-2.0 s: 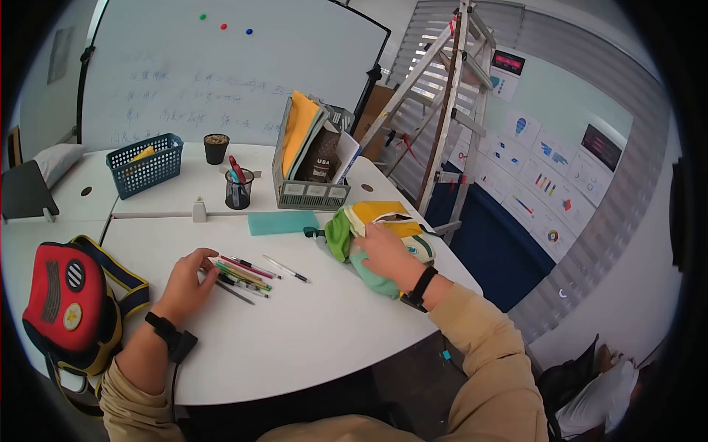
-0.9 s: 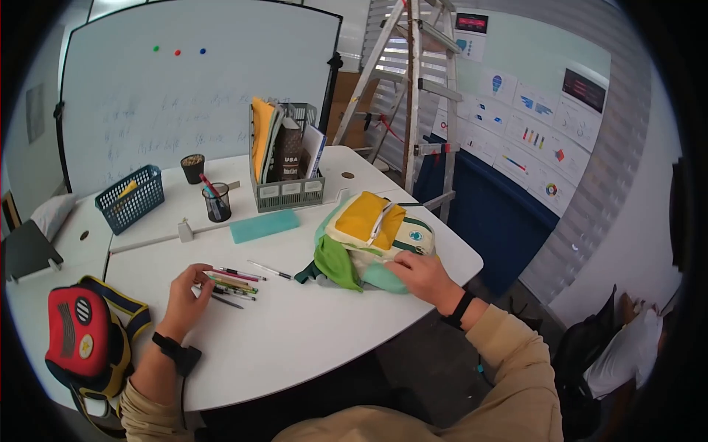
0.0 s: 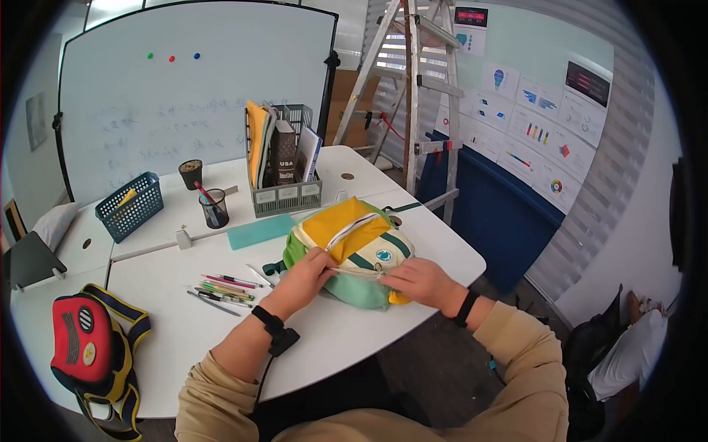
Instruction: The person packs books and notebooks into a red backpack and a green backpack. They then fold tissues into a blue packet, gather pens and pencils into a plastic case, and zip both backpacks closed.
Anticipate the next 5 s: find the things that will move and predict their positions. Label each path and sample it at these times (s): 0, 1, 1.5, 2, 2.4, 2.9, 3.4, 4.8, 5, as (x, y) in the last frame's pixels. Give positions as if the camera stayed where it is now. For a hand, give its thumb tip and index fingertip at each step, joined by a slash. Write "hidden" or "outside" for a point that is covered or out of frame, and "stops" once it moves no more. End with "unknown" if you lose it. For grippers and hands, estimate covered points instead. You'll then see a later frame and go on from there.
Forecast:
green and yellow backpack: (352, 252) (336, 254) (333, 258) (336, 268) (341, 270) (339, 270) (340, 272) (339, 267) (341, 256)
left hand: (333, 275)/(332, 268) (361, 292)/(360, 288) (360, 292)/(356, 285) (292, 251)/(283, 237) (296, 254)/(290, 243) (297, 249)/(296, 242) (304, 239)/(309, 249) (302, 243)/(310, 249) (302, 243)/(301, 240)
right hand: (398, 286)/(386, 280) (405, 277)/(391, 272) (393, 260)/(385, 259) (301, 241)/(303, 231) (300, 245)/(305, 239) (299, 238)/(302, 231) (312, 239)/(306, 236) (321, 288)/(301, 251) (328, 285)/(310, 249)

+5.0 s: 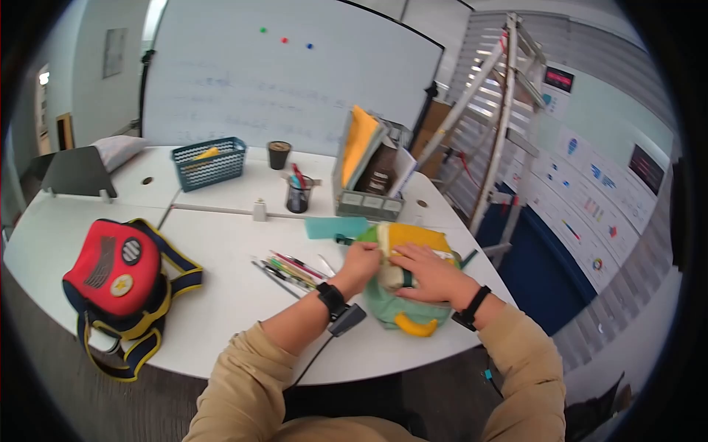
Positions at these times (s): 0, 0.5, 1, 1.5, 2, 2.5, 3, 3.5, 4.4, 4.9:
translucent teal pencil case: (334, 228) (334, 228) (334, 228) (334, 228) (334, 228) (334, 228) (334, 228) (334, 228) (317, 236) (315, 236)
left hand: (382, 251)/(379, 248) (284, 255)/(274, 237) (148, 291)/(138, 266) (267, 281)/(274, 247) (275, 271)/(280, 257) (272, 262)/(273, 253) (272, 266)/(272, 253) (280, 283)/(281, 257) (268, 278)/(272, 256) (272, 278)/(273, 258)
right hand: (399, 295)/(393, 258) (375, 258)/(374, 237) (285, 290)/(303, 254) (289, 289)/(291, 264) (295, 258)/(296, 251) (320, 234)/(302, 243) (318, 235)/(305, 244) (322, 244)/(328, 224) (310, 248)/(326, 224) (301, 259)/(319, 233)

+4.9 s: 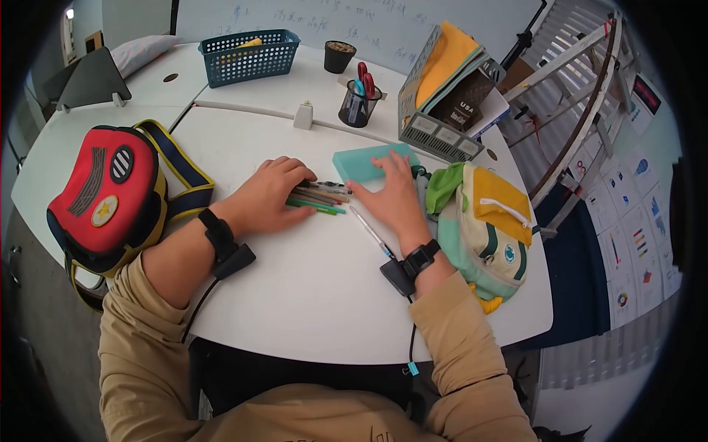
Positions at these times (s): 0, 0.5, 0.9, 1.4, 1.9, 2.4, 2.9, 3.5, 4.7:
translucent teal pencil case: (374, 161) (380, 162) (376, 161) (377, 164) (382, 163) (400, 141) (370, 165) (372, 166) (360, 166)
bunch of pens and pencils: (319, 197) (321, 196) (335, 187) (335, 193) (347, 204) stops
left hand: (306, 210)/(312, 183) (312, 207)/(318, 187) (324, 197)/(332, 178) (327, 201)/(334, 179) (363, 191)/(351, 153) (379, 164)/(369, 135) (346, 191)/(333, 169) (347, 193)/(334, 170) (343, 217)/(318, 171)
right hand: (349, 188)/(380, 159) (359, 179)/(379, 159) (379, 177)/(386, 158) (379, 183)/(377, 156) (386, 178)/(397, 168) (417, 154)/(405, 147) (369, 178)/(355, 166) (368, 183)/(361, 166) (338, 211)/(347, 165)

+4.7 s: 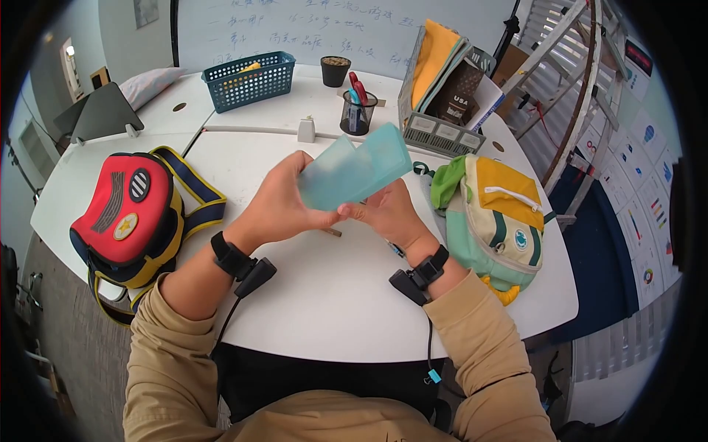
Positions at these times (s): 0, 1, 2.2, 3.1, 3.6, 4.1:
translucent teal pencil case: (356, 168) (350, 161) (274, 119) (295, 123) (292, 124) (261, 124)
gray pencil: hidden hidden (310, 194) (353, 173) (384, 166) (409, 112)
left hand: (342, 215)/(316, 176) (323, 193)/(324, 185) (286, 149)/(258, 142) (296, 155)/(280, 140) (272, 144)/(276, 139) (250, 142)/(249, 141)
right hand: (337, 210)/(343, 167) (373, 168)/(352, 151) (332, 224)/(341, 207) (398, 157)/(391, 160) (428, 155)/(414, 160) (438, 112)/(433, 115)

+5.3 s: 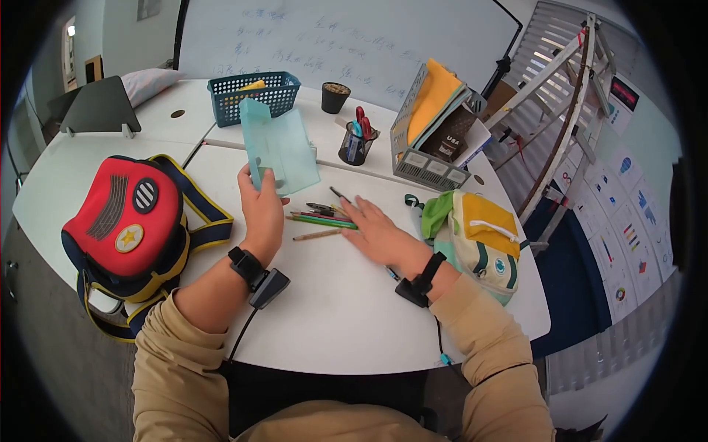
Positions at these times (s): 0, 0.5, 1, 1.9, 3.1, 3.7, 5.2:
translucent teal pencil case: (278, 147) (275, 150) (275, 149) (275, 152) (283, 155) (285, 156) (321, 167)
bunch of pens and pencils: (325, 218) (334, 217) (334, 217) (353, 199) (357, 205) (373, 211) (373, 211)
white and blue pen: (392, 272) (389, 257) (401, 218) hidden hidden hidden hidden
red and teal pencils: hidden hidden hidden hidden (352, 198) (351, 203) (383, 139)
light green pencil: (324, 222) (359, 226) stops
left hand: (268, 170)/(260, 164) (266, 169)/(259, 165) (266, 170)/(259, 166) (266, 171)/(258, 167) (271, 173)/(264, 168) (272, 174)/(267, 169) (314, 198)/(298, 174)
right hand: (346, 234)/(344, 204) (374, 234)/(381, 214) (401, 218)/(407, 217) (355, 213)/(362, 198) (367, 215)/(376, 212) (365, 223)/(377, 217) (392, 150)/(383, 136)

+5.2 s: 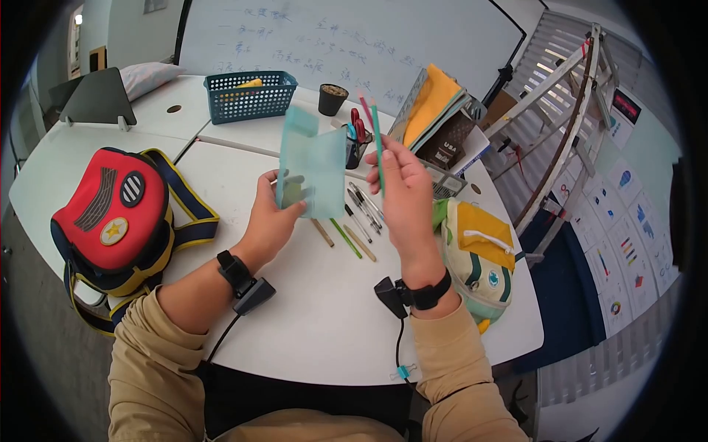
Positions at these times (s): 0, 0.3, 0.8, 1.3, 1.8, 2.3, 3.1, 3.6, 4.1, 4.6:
translucent teal pencil case: (311, 168) (324, 169) (338, 178) (331, 176) (277, 162) (290, 169) (314, 178) (338, 186) (337, 186) (295, 173)
red and teal pencils: (375, 141) (324, 172) (320, 190) (314, 201) (272, 182) (275, 183) (298, 193) (313, 201) (311, 201) (277, 182)
light green pencil: (346, 238) (346, 238) (346, 238) (346, 238) (346, 238) (338, 227) (323, 185) (325, 198) (321, 197) (284, 185)
left hand: (302, 200)/(287, 175) (314, 195)/(310, 177) (320, 204)/(326, 191) (324, 212)/(320, 185) (279, 175)/(272, 168) (287, 183)/(282, 171) (308, 203)/(304, 186) (322, 212)/(322, 199) (319, 207)/(323, 196) (290, 184)/(287, 172)
right hand: (383, 152)/(375, 138) (336, 191)/(325, 181) (325, 199)/(323, 190) (327, 198)/(322, 188) (359, 195)/(363, 194) (350, 237)/(355, 236) (324, 202)/(330, 207) (331, 215)/(340, 222) (329, 208)/(332, 214) (375, 172)/(376, 171)

